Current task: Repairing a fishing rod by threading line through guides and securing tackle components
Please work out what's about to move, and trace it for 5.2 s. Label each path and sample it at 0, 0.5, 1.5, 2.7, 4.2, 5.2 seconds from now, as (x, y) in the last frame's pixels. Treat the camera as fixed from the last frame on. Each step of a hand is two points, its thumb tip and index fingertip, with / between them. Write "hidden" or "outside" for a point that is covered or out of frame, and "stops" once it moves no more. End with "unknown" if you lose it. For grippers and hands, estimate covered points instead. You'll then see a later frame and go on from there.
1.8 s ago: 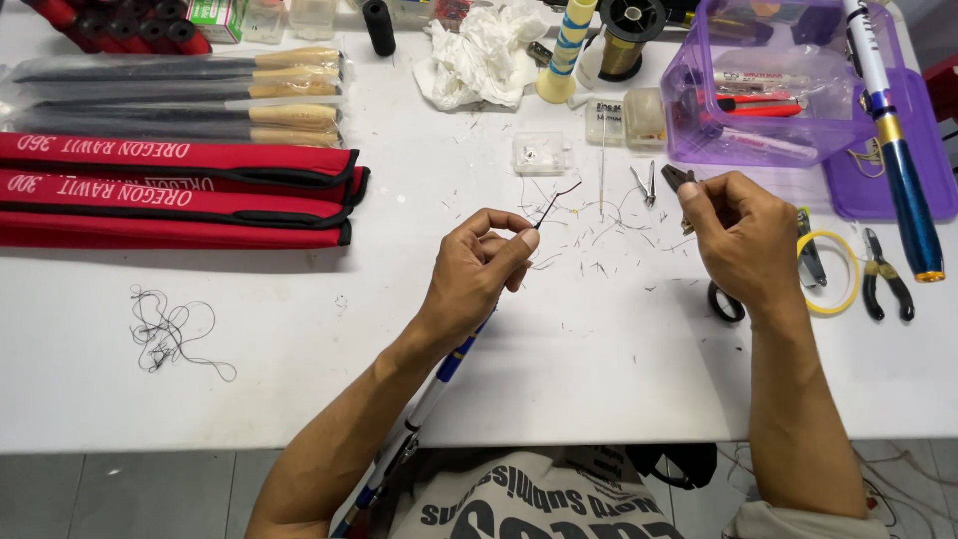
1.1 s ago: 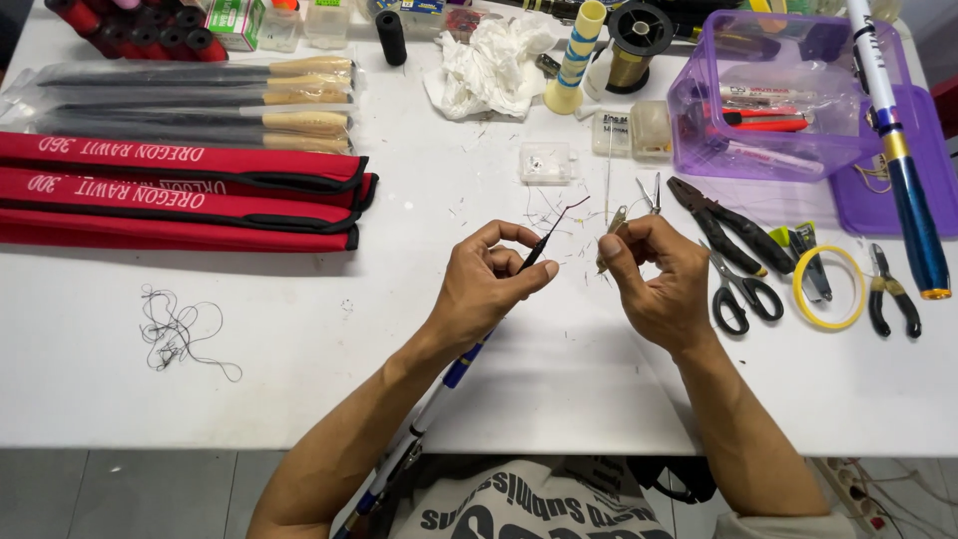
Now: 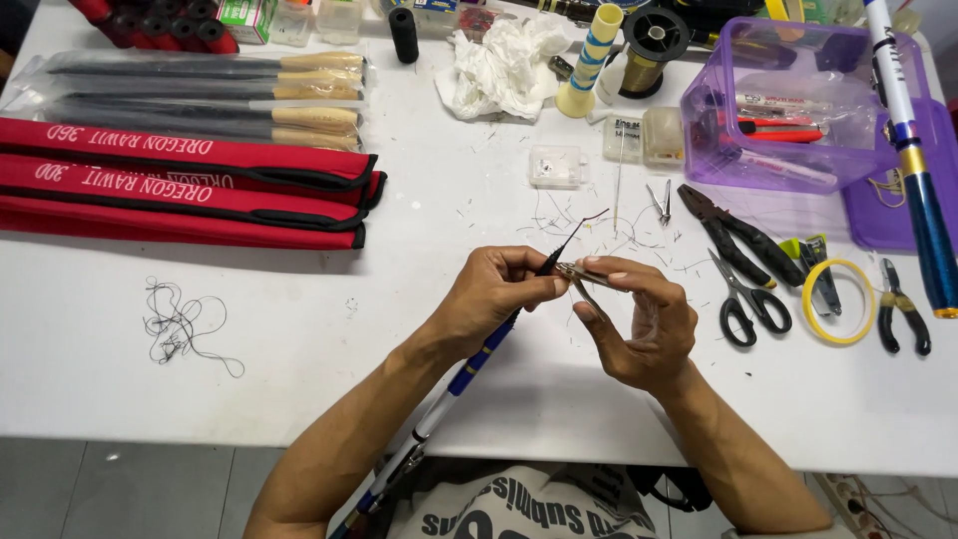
left hand: (569, 287)/(566, 278) (566, 288)/(566, 279) (574, 289)/(570, 279) (565, 286)/(561, 275) (560, 270)/(559, 238) (568, 279)/(558, 249)
right hand: (575, 309)/(612, 281) (574, 309)/(611, 287) (573, 305)/(603, 291) (584, 289)/(573, 264) (561, 283)/(549, 277) (601, 242)/(572, 258)

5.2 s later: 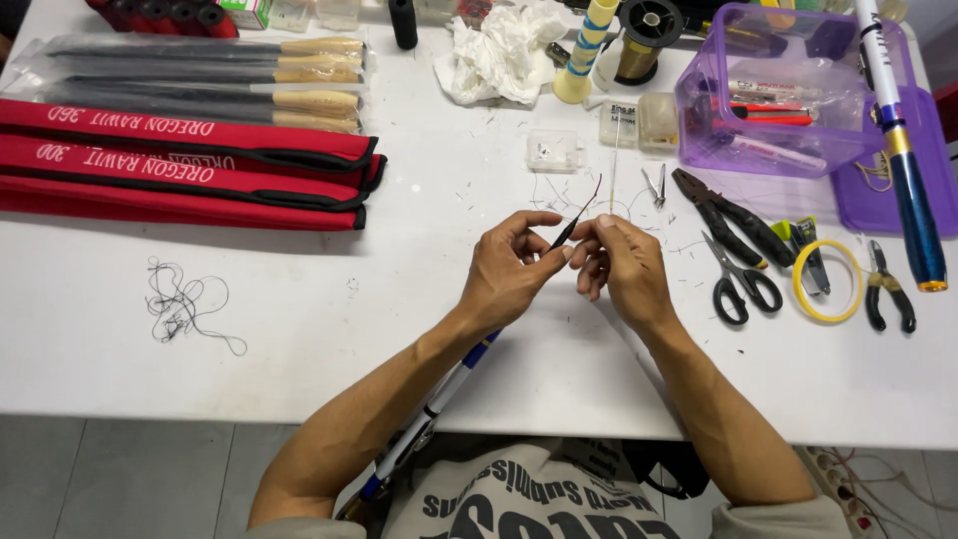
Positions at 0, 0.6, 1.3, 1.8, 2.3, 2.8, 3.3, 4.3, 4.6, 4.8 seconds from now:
blue and white telescopic fishing rod: (424, 416) (424, 413) (445, 372) (479, 334) (508, 298) (471, 284) (507, 270) (520, 266) stops
left hand: (570, 253)/(560, 225) (563, 247)/(560, 229) (563, 219)/(564, 240) (551, 216)/(548, 238) (530, 329)/(511, 292) (478, 309)/(476, 280) (510, 293)/(517, 258) (546, 274)/(551, 249) stops
right hand: (601, 218)/(573, 235) (489, 321)/(481, 335) (520, 270)/(511, 302) (561, 233)/(546, 262) (602, 205)/(578, 231) (740, 159)/(688, 188) (852, 145)/(800, 162) (831, 149)/(796, 163) stops

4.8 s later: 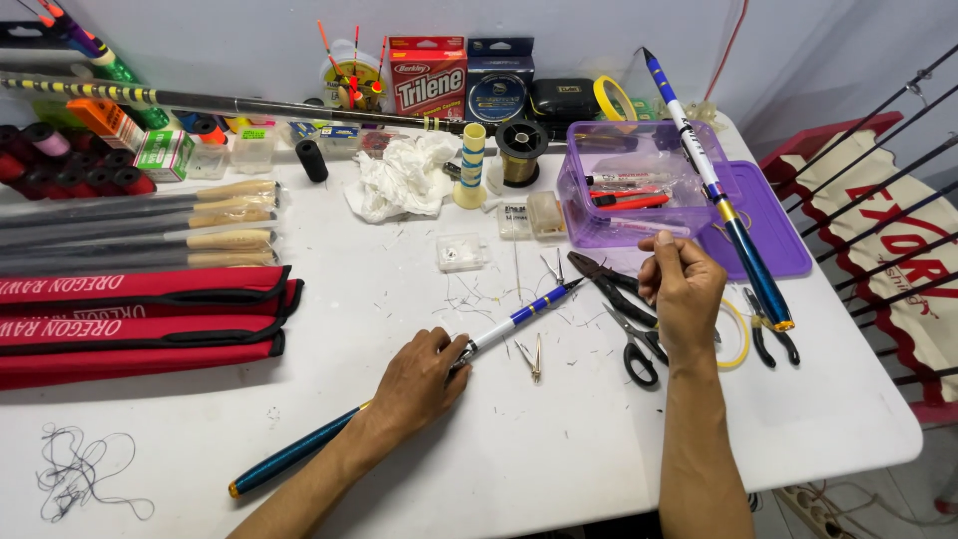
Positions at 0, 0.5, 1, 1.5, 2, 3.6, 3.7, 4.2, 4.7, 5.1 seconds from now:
tangled black thread: (82, 475) (82, 475) (82, 475) (82, 475) (82, 475) (82, 475) (82, 475) (68, 485) outside outside
left hand: (464, 367)/(464, 343) (468, 371)/(465, 334) (376, 279)/(369, 284) (211, 262)/(257, 285) (152, 337)/(165, 350) (17, 485)/(2, 483) (39, 471)/(12, 476) outside (74, 369)/(79, 367) (265, 382)/(378, 286)
right hand: (662, 231)/(641, 246) (655, 233)/(635, 247) (631, 240)/(614, 255) (613, 248)/(599, 259) (601, 255)/(587, 270) (781, 385)/(759, 390) (779, 385)/(756, 390) (759, 396)/(738, 394) (628, 396)/(614, 393) (489, 408)/(474, 381)

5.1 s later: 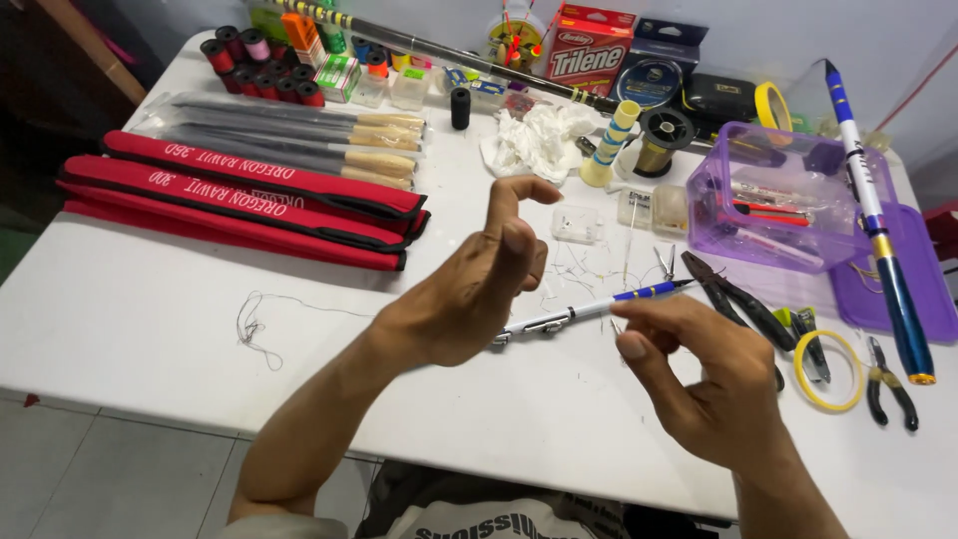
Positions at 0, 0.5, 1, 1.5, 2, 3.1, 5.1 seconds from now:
tangled black thread: (277, 317) (310, 304) (322, 299) (337, 285) (343, 285) (351, 281) (256, 316)
left hand: (514, 231)/(556, 206) (613, 250)/(637, 219) (634, 241)/(630, 253) (623, 229)/(626, 233) (631, 236)/(630, 238) (634, 236)/(633, 239) (85, 267)/(85, 296)
right hand: (628, 338)/(619, 312) (604, 269)/(609, 264) (684, 229)/(679, 231) (671, 236)/(683, 183) (661, 241)/(681, 189) (669, 236)/(686, 187) (873, 354)/(867, 361)

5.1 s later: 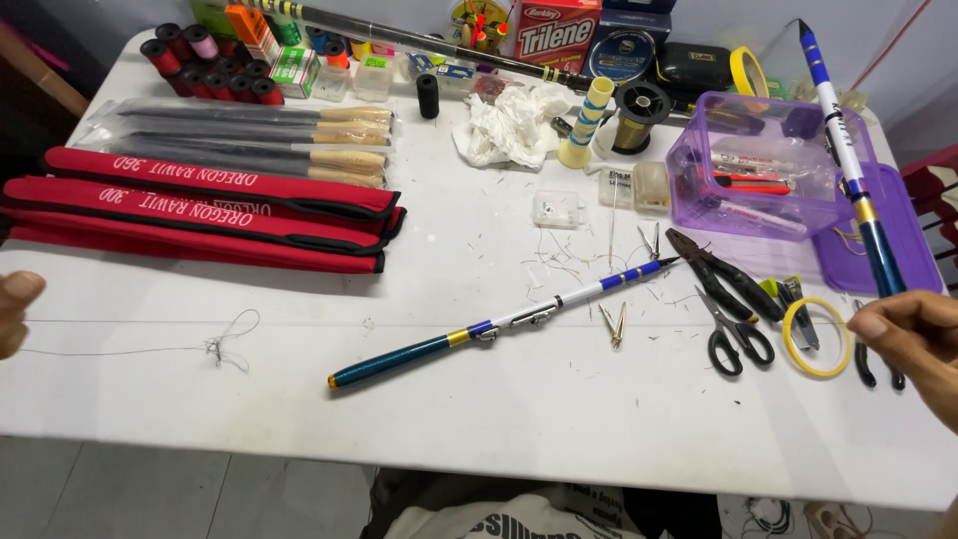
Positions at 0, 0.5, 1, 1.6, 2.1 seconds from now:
tangled black thread: (222, 341) (302, 300) (405, 350) (309, 347) (323, 345)
right hand: (859, 321)/(853, 328) (886, 330)/(874, 330) (874, 341)/(834, 322) (819, 286)/(771, 243) (821, 307)/(773, 273)

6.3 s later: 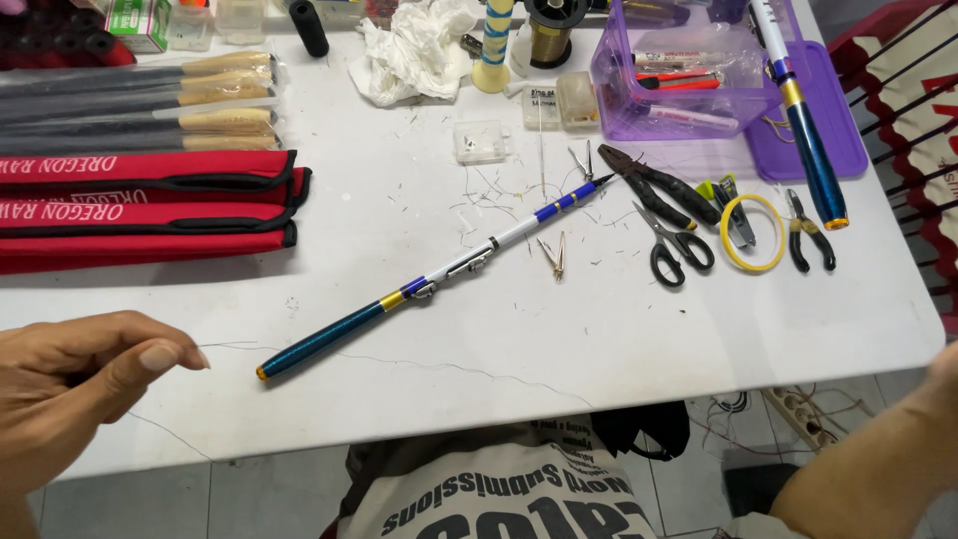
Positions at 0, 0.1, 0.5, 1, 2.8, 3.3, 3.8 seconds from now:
tangled black thread: (359, 358) (366, 359) (452, 381) (378, 291) hidden (149, 344) (578, 329)
left hand: (174, 339)/(199, 368) (188, 340)/(217, 365) (404, 317)/(418, 341) (321, 285)/(342, 313) unknown

